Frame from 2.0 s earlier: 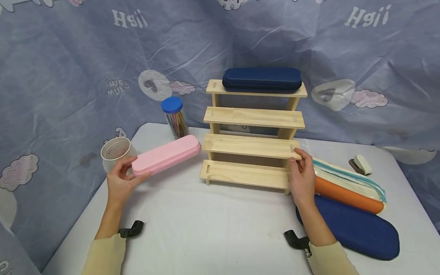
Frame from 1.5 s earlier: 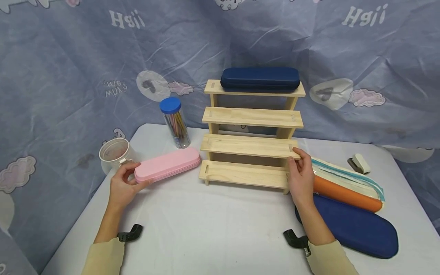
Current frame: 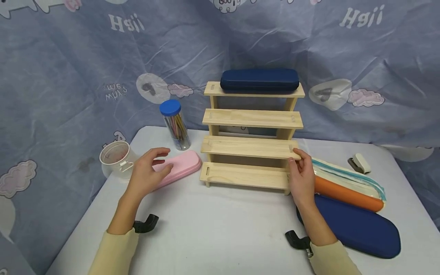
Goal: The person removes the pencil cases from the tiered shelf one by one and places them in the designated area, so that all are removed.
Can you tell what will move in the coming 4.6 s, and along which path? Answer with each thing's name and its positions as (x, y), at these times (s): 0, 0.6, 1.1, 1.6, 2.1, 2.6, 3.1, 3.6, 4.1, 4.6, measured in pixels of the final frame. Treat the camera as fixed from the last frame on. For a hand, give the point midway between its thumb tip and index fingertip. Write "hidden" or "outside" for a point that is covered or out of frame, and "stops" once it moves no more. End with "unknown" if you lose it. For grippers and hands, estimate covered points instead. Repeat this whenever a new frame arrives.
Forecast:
slim navy blue pencil case: (259, 80) (259, 80) (259, 80) (259, 80) (259, 80) (259, 80) (260, 81) (261, 82) (259, 84) (255, 92)
left hand: (175, 158) (189, 131) (197, 115) (205, 98) (217, 84) (226, 74) (237, 74) (239, 82) (236, 85) (227, 93)

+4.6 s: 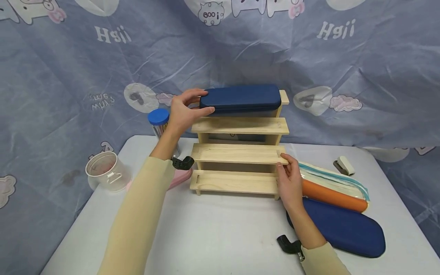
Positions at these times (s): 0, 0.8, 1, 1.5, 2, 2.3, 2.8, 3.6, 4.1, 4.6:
slim navy blue pencil case: (240, 99) (230, 120) (225, 128) (221, 147) (209, 162) (205, 167) (202, 173) (186, 180) (170, 187) (158, 191)
left hand: (214, 101) (203, 122) (197, 130) (193, 149) (181, 165) (177, 171) (174, 179) (159, 192) (143, 201) (131, 206)

